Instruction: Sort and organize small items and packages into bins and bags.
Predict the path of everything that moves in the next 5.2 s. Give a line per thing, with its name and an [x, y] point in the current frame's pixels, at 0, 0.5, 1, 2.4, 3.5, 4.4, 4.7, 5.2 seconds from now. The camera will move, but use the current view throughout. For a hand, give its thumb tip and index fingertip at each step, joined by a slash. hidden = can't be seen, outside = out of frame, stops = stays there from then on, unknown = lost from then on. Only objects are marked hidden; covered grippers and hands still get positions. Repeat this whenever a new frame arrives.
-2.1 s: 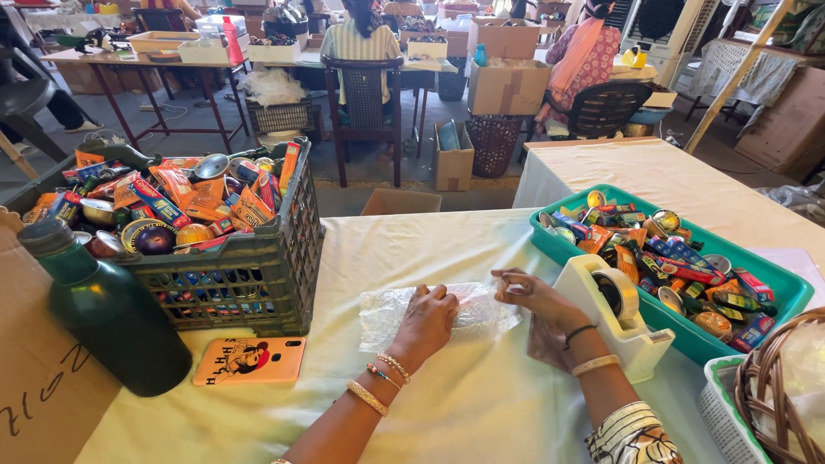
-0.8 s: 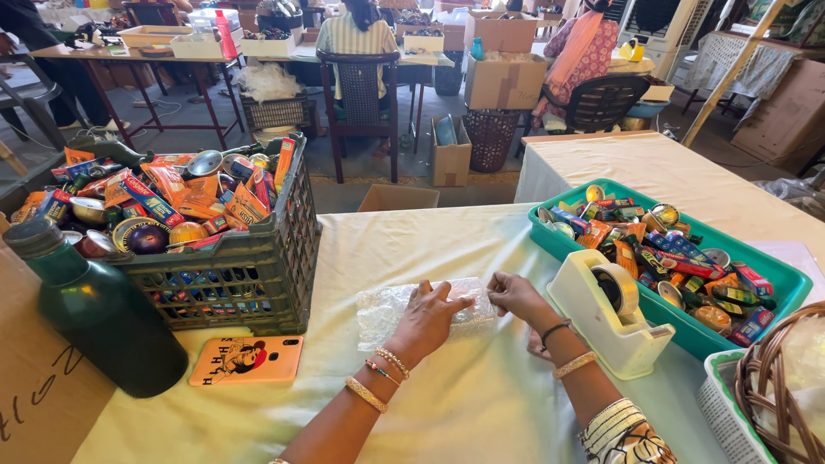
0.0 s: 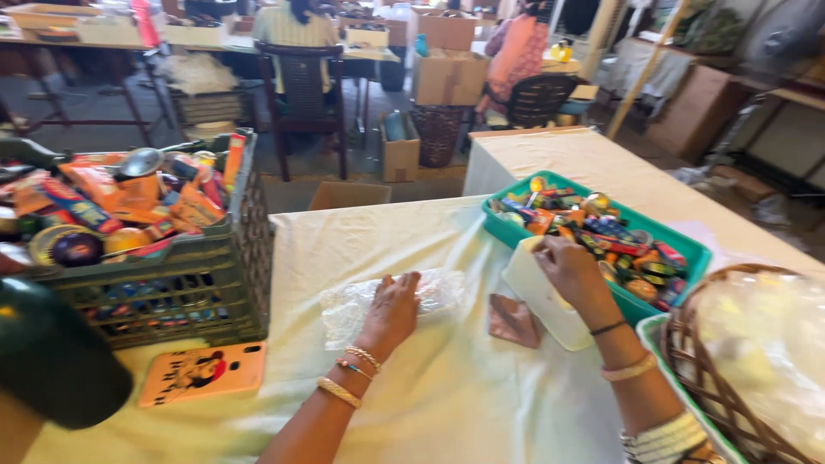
right hand: [535, 256]/[535, 250] [595, 289]/[597, 294] [592, 291]/[596, 295] [595, 283]/[605, 287] [609, 314]/[615, 315] [492, 337]/[500, 331] [429, 290]/[437, 291] [417, 290]/[424, 288]

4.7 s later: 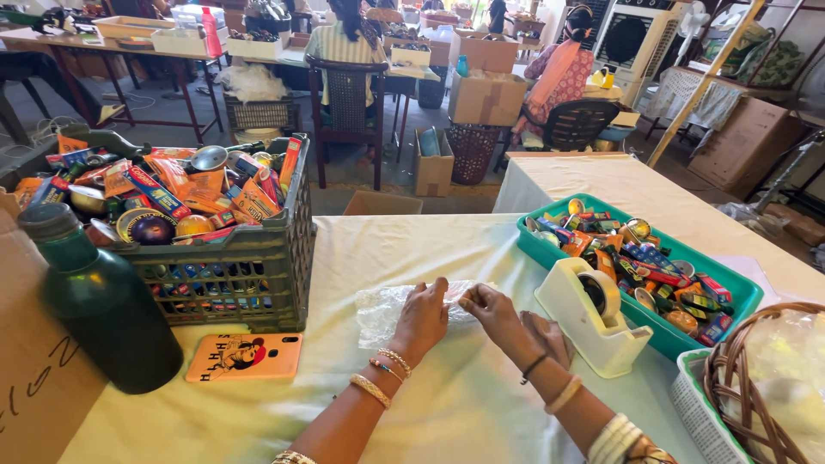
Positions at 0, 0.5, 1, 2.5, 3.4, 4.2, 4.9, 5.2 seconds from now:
bubble-wrapped package of small items: [425, 312] [425, 312] [426, 312] [429, 315] [430, 326] [442, 321] stops
left hand: [445, 306]/[444, 288] [444, 306]/[444, 289] [443, 304]/[444, 290] [430, 298]/[406, 291] [438, 288]/[422, 262] [456, 278]/[439, 254] [445, 276]/[441, 251] [432, 283]/[421, 245]
right hand: [461, 300]/[469, 303] [449, 299]/[457, 298] [450, 299]/[457, 291] [471, 295]/[478, 285] [465, 267]/[465, 257] [461, 277]/[465, 266] stops

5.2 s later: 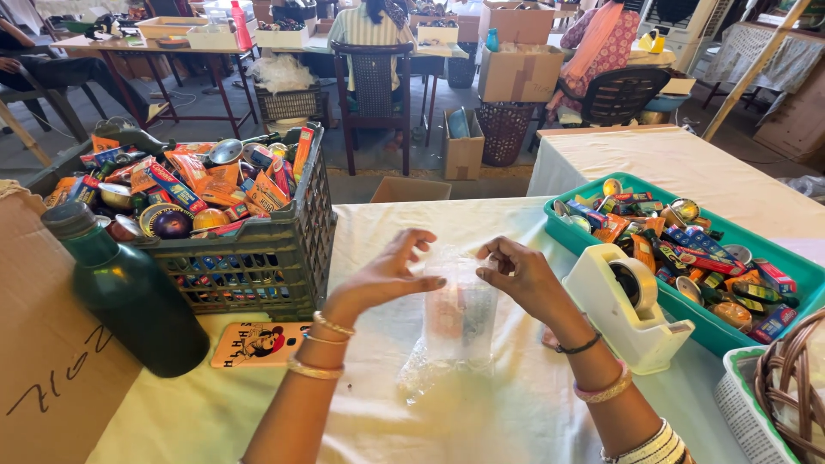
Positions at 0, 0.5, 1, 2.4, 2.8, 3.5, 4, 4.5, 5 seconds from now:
bubble-wrapped package of small items: [458, 320] [456, 320] [457, 322] [456, 335] [452, 342] [450, 348] stops
left hand: [443, 280]/[433, 239] [449, 274]/[443, 258] [456, 272]/[446, 251] [456, 297]/[458, 293] [459, 337]/[460, 304] [451, 327]/[455, 303] [451, 324]/[445, 287] [453, 326]/[452, 289] [450, 325]/[465, 297]
right hand: [478, 273]/[483, 262] [472, 276]/[475, 266] [470, 280]/[471, 262] [474, 295]/[477, 281] [493, 310]/[473, 297] [474, 302]/[464, 291] [468, 301]/[459, 288] [474, 318]/[464, 302] [492, 340]/[483, 309]

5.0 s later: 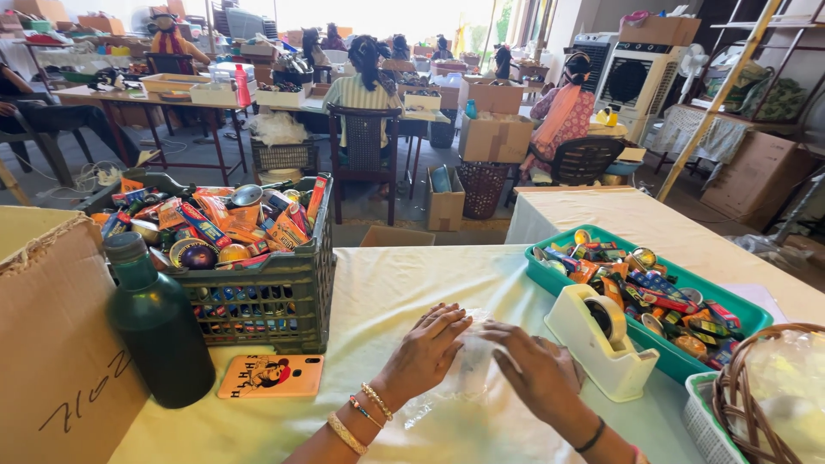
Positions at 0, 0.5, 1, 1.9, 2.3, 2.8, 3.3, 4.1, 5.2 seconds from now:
bubble-wrapped package of small items: [454, 362] [452, 360] [454, 358] [454, 359] [458, 358] [457, 357] [457, 360] [457, 358] [439, 290]
left hand: [458, 344]/[470, 320] [460, 343]/[471, 319] [457, 343]/[467, 314] [457, 344]/[465, 315] [461, 344]/[468, 317] [461, 344]/[464, 317] [460, 343]/[462, 323] [461, 344]/[461, 308] [405, 294]/[384, 275]
right hand: [494, 359]/[485, 331] [663, 353]/[663, 340] [638, 341]/[647, 343] [656, 365]/[659, 366] [651, 380]/[648, 382] [524, 332]/[528, 332] [467, 305]/[472, 306] [470, 318]/[476, 307] [483, 316]/[476, 284]

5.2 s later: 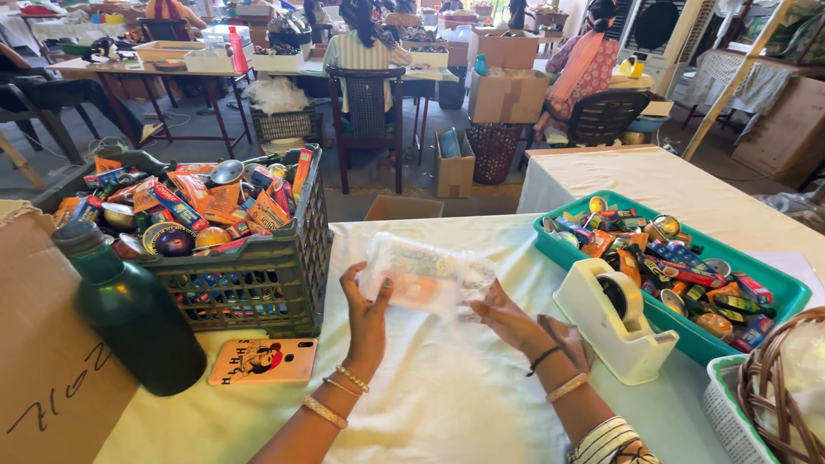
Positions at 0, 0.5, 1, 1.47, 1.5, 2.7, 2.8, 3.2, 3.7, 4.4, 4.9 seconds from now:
bubble-wrapped package of small items: [427, 277] [448, 292] [441, 308] [463, 294] [464, 293] [464, 305] stops
left hand: [389, 283]/[367, 263] [419, 309]/[390, 268] [431, 303]/[422, 274] [453, 289]/[444, 256] [455, 291]/[447, 256] [465, 284]/[460, 264] [466, 281]/[461, 267] [464, 270]/[451, 254] [459, 271]/[457, 263] [470, 282]/[464, 267] [458, 290]/[476, 287]
right hand: [474, 304]/[468, 267] [473, 288]/[497, 248] [456, 307]/[457, 267] [490, 291]/[485, 240] [489, 289]/[484, 241] [480, 277]/[494, 271] [484, 277]/[500, 252] [472, 278]/[495, 273] [470, 277]/[483, 265] [480, 276]/[488, 262] [485, 270]/[482, 264]

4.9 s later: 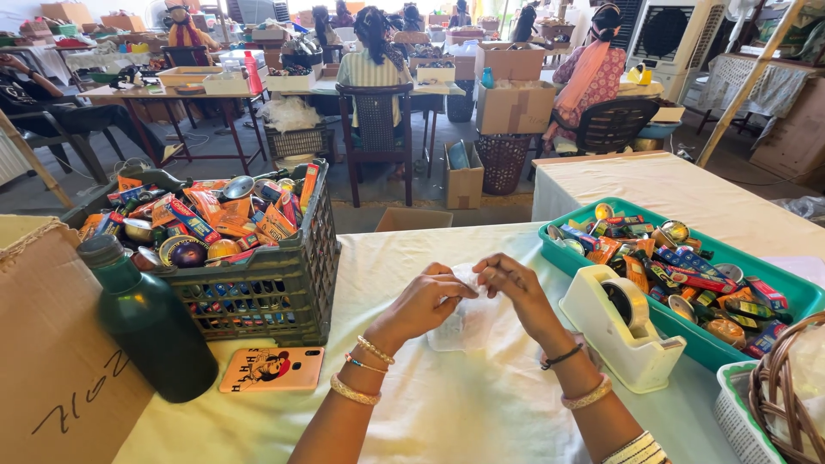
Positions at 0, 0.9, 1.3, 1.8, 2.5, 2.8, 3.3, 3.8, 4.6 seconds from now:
left hand: [456, 299]/[473, 295] [468, 297]/[461, 261] [463, 295]/[466, 281] [454, 301]/[456, 289] [470, 284]/[461, 270] [468, 284]/[457, 265] [468, 296]/[456, 271] [470, 298]/[460, 271] [464, 289]/[459, 268]
right hand: [483, 279]/[480, 272] [472, 290]/[466, 282] [479, 297]/[482, 292] [478, 306]/[473, 305] [487, 298]/[484, 290] [474, 287]/[466, 264] [470, 296]/[468, 269] [472, 307]/[468, 270] [466, 298]/[467, 272]

